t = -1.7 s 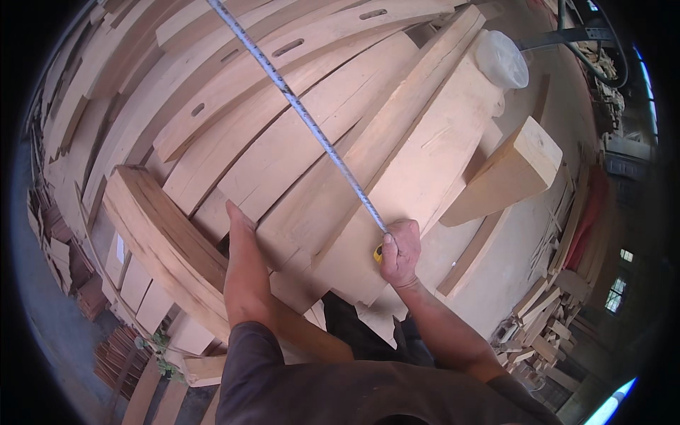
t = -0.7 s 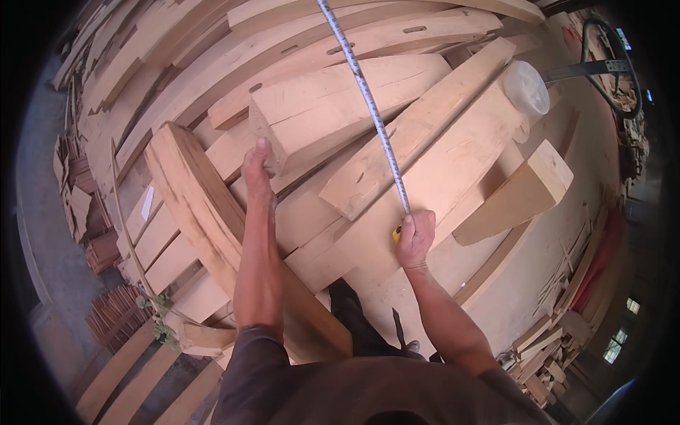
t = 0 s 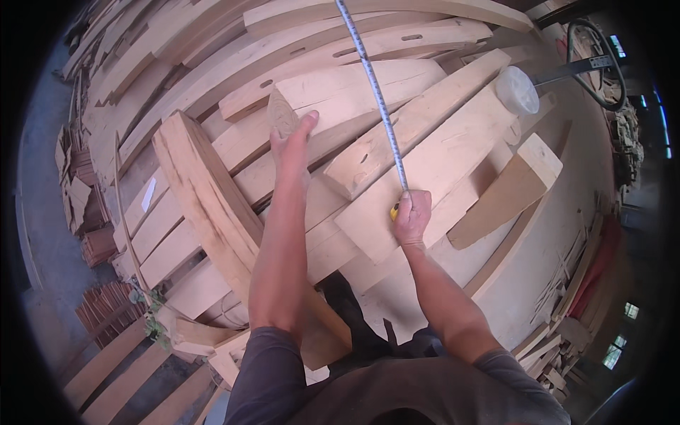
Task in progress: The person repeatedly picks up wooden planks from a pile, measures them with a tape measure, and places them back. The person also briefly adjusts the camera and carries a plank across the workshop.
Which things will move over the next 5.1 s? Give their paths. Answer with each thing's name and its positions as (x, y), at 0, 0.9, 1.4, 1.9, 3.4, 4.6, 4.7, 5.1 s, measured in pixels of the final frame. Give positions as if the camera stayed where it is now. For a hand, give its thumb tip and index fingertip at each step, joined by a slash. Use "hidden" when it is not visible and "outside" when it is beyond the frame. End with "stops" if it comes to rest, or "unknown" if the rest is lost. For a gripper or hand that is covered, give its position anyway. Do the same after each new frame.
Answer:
yellow tape measure: (397, 212) (392, 213) (395, 211) (394, 210) (394, 212) (482, 271) (479, 270) (532, 200)
thick cracked wooden beam: (351, 98) (360, 97) (362, 102) (345, 110) (257, 178) (271, 53) (265, 66) (252, 136)
left hand: (312, 118)/(283, 124) (295, 136)/(285, 132) (302, 144)/(271, 147) (292, 151)/(260, 151) (156, 268)/(151, 249) (302, 130)/(266, 69) (311, 140)/(265, 76) (386, 194)/(317, 134)
right hand: (406, 197)/(403, 203) (389, 201)/(391, 204) (399, 200)/(398, 204) (397, 198)/(396, 203) (399, 197)/(398, 200) (495, 252)/(487, 258) (493, 248)/(485, 253) (551, 165)/(538, 168)

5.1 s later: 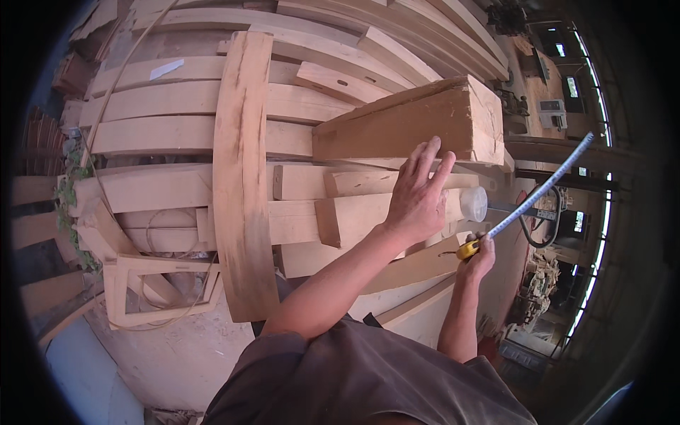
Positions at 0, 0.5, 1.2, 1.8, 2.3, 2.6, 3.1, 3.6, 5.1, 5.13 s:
yellow tape measure: (469, 250) (506, 166) (473, 250) (475, 257) (472, 265) (472, 261) (472, 259) (452, 230) (290, 309) (290, 307)
thick cracked wooden beam: (409, 125) (402, 126) (446, 199) (448, 208) (444, 205) (451, 214) (463, 225) (434, 188) (242, 200) (240, 200)
left hand: (442, 192)/(450, 154) (442, 200)/(444, 154) (454, 161)/(448, 157) (479, 196)/(462, 177) (469, 210)/(459, 186) (468, 201)/(459, 185) (473, 193)/(468, 190) (439, 149)/(432, 148) (184, 295)/(172, 291) (188, 296)/(176, 292)
right hand: (487, 236)/(480, 234) (526, 137)/(514, 140) (501, 236)/(494, 233) (498, 242)/(492, 240) (493, 249)/(485, 249) (489, 244)/(487, 248) (491, 241)/(488, 246) (476, 210)/(468, 214) (287, 290)/(282, 293) (289, 286)/(284, 291)

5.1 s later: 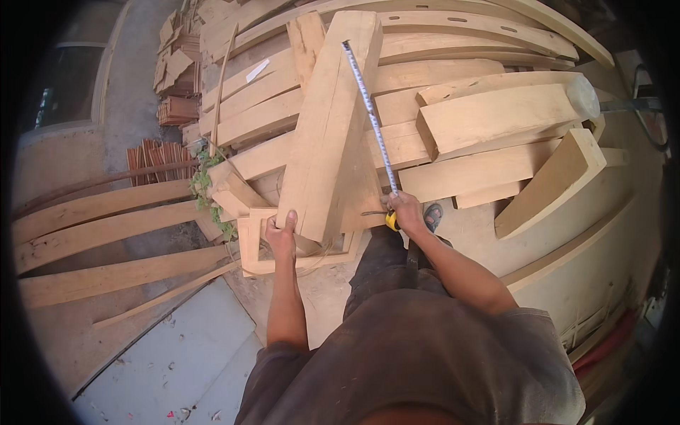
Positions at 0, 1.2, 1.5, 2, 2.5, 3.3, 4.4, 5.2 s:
yellow tape measure: (393, 220) (380, 269) (396, 267) (451, 274) (407, 275) (430, 266) (410, 277) (408, 285)
thick cracked wooden beam: (329, 127) (327, 178) (353, 184) (350, 199) (346, 213) (341, 202) (327, 223) (335, 238)
left hand: (292, 212)/(285, 214) (325, 271)/(318, 241) (376, 271)/(337, 253) (375, 269)/(338, 252) (359, 283)/(325, 267) (363, 270)/(360, 252) (342, 272)/(355, 258) (346, 276)/(359, 260)
right hand: (388, 196)/(386, 204) (377, 243)/(372, 252) (398, 245)/(394, 253) (452, 252)/(446, 260) (408, 255)/(403, 263) (435, 242)/(430, 251) (404, 275)/(410, 275) (402, 283)/(407, 283)

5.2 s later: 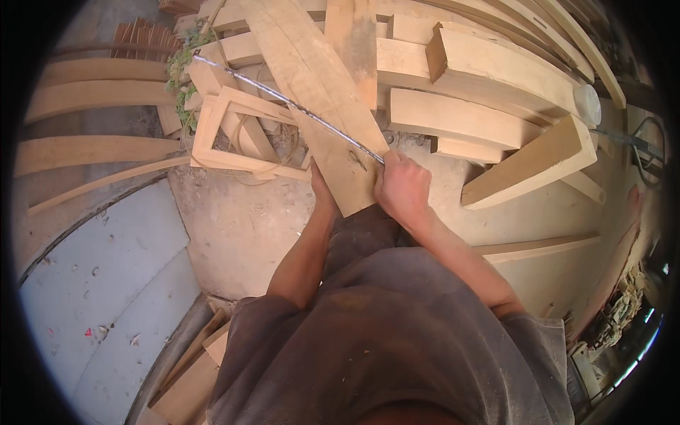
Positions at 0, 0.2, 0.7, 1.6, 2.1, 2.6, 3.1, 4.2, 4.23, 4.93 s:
yellow tape measure: (391, 172) (396, 168) (423, 159) (436, 175) (431, 177) (449, 196) (399, 195) (440, 141) (438, 131) (383, 129)
thick cracked wooden beam: (319, 101) (321, 97) (331, 78) (367, 75) (375, 82) (369, 72) (357, 61) (373, 61) stops
left hand: (312, 158)/(332, 145) (314, 156)/(333, 146) (317, 148)/(325, 149) (362, 132)/(356, 136) (358, 136)/(370, 131) (371, 151)/(360, 142) (368, 153)/(314, 129) (345, 150)/(335, 135) (345, 150)/(335, 135) (348, 155)/(346, 136)
right hand: (384, 167)/(390, 168) (391, 162)/(396, 166) (414, 142)/(416, 150) (445, 154)/(440, 159) (441, 155)/(434, 162) (456, 167)/(445, 164) (402, 170)/(389, 166) (441, 107)/(432, 113) (438, 97)/(429, 103) (387, 96)/(376, 103)

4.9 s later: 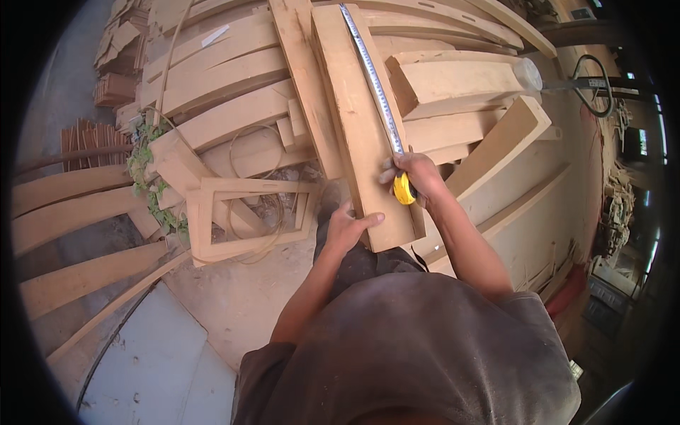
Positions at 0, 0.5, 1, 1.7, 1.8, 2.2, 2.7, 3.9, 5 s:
yellow tape measure: (404, 188) (409, 273) (398, 260) (404, 267) (404, 267) (403, 267) (414, 242) (399, 237) (366, 343)
thick cracked wooden beam: (367, 127) (376, 144) (379, 152) (381, 156) (379, 156) (376, 149) (374, 136) (406, 139) (399, 196)
left hand: (380, 218)/(362, 199) (378, 213)/(370, 167) (373, 206)/(381, 168) (376, 211)/(384, 172) (375, 210)/(385, 172) (376, 210)/(380, 173) (374, 204)/(349, 186) (404, 224)/(378, 194) (389, 194)/(409, 177)
right hand: (398, 158)/(389, 166) (408, 244)/(399, 248) (400, 236)/(392, 236) (404, 244)/(394, 239) (404, 244)/(394, 239) (407, 241)/(397, 238) (432, 227)/(425, 216) (414, 230)/(411, 224) (375, 337)/(373, 335)

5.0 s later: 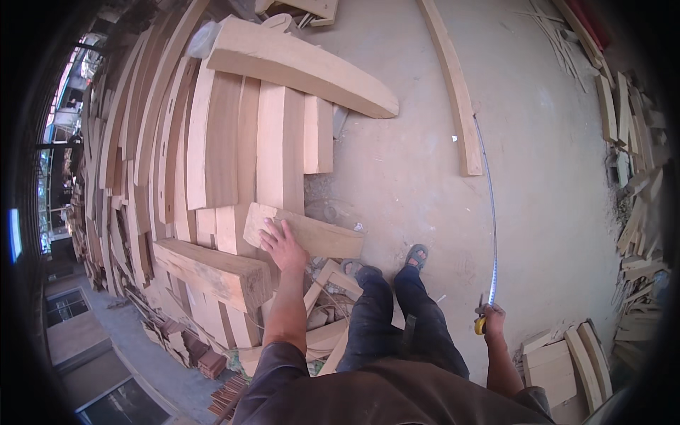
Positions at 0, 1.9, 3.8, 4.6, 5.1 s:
yellow tape measure: (481, 324) (555, 296) (627, 234) (634, 246) (631, 252)
right hand: (486, 308)/(481, 308) (561, 287)/(557, 290) (629, 232)/(627, 235) (635, 245)/(633, 247) (633, 250)/(631, 252)

